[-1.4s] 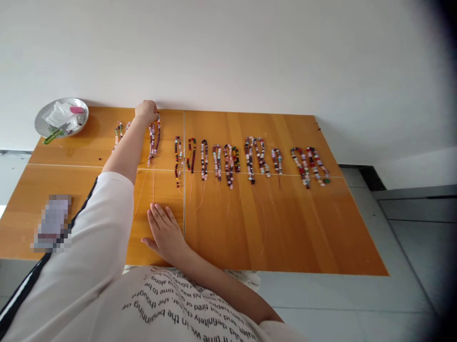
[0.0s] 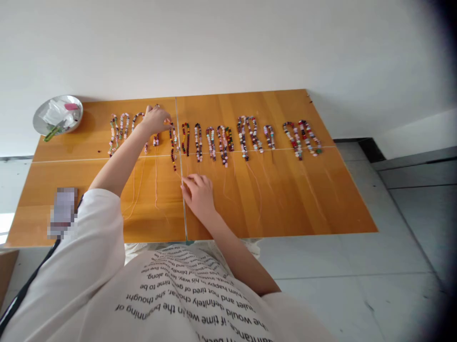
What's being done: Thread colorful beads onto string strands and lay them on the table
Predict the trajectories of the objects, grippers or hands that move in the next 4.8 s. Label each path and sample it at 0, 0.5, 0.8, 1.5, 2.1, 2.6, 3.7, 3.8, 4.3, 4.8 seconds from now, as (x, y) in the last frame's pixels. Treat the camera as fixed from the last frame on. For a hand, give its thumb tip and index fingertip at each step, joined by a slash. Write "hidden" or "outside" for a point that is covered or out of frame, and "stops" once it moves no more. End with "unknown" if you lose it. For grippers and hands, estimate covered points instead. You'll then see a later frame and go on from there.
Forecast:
dark multicolored bead strand: (174, 143) (174, 143) (174, 146) (172, 146) (172, 146) (170, 139) (172, 144) (172, 144) (172, 145) (174, 154)
left hand: (171, 127)/(169, 123) (170, 126)/(173, 125) (173, 137)/(176, 135) (174, 179)/(173, 179) (175, 176)/(174, 175) (176, 158)/(179, 154) (171, 172)/(171, 170) (172, 170)/(170, 171) (170, 145)/(171, 147) (180, 118)/(175, 126)
right hand: (181, 186)/(179, 178) (178, 166)/(177, 168) (181, 171)/(180, 172) (179, 181)/(177, 182) (178, 179)/(178, 183) (169, 165)/(172, 170) (179, 139)/(181, 144) (177, 141)/(180, 145) (176, 134)/(180, 140) (179, 116)/(182, 125)

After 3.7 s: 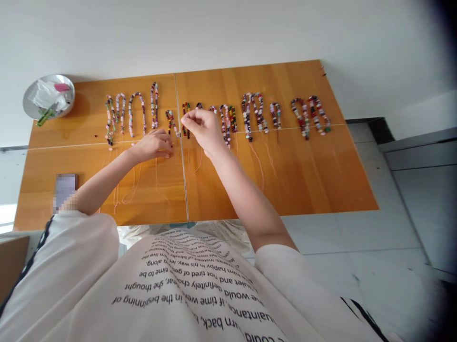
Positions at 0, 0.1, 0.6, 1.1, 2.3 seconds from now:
dark multicolored bead strand: (172, 124) (172, 125) (172, 125) (175, 132) (179, 176)
left hand: (171, 155)/(172, 153) (172, 154)/(170, 155) (169, 124)/(171, 128) (180, 88)/(174, 99) (191, 161)/(181, 158)
right hand: (179, 116)/(182, 123) (177, 119)/(181, 125) (176, 111)/(181, 119) (178, 85)/(182, 98) (189, 159)/(192, 158)

